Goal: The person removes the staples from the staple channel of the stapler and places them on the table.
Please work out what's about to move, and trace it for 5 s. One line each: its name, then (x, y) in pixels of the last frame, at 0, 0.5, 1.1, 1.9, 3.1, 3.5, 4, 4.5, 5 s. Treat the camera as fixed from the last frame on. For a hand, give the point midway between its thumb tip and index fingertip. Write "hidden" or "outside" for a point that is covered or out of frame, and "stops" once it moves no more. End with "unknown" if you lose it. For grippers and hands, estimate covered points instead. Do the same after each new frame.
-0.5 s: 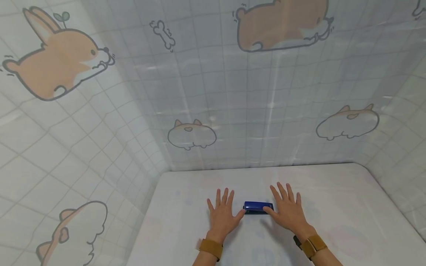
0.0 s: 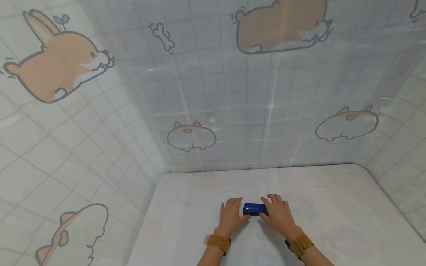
blue stapler: (257, 209) (253, 209) (252, 208) (270, 207) stops
silver strip of staples: hidden hidden hidden (260, 208) (260, 208) (260, 208) (259, 208) (260, 206) (297, 238)
right hand: (256, 209) (249, 212) (249, 210) (282, 204) (262, 211) (261, 212) (258, 211) (262, 209) (299, 240)

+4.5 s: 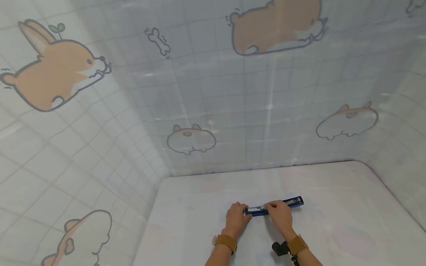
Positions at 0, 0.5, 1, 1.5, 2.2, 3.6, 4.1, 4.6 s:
silver strip of staples: (262, 207) (300, 239) (304, 241) stops
right hand: (264, 209) (302, 240) (308, 245) (269, 213) (254, 214) stops

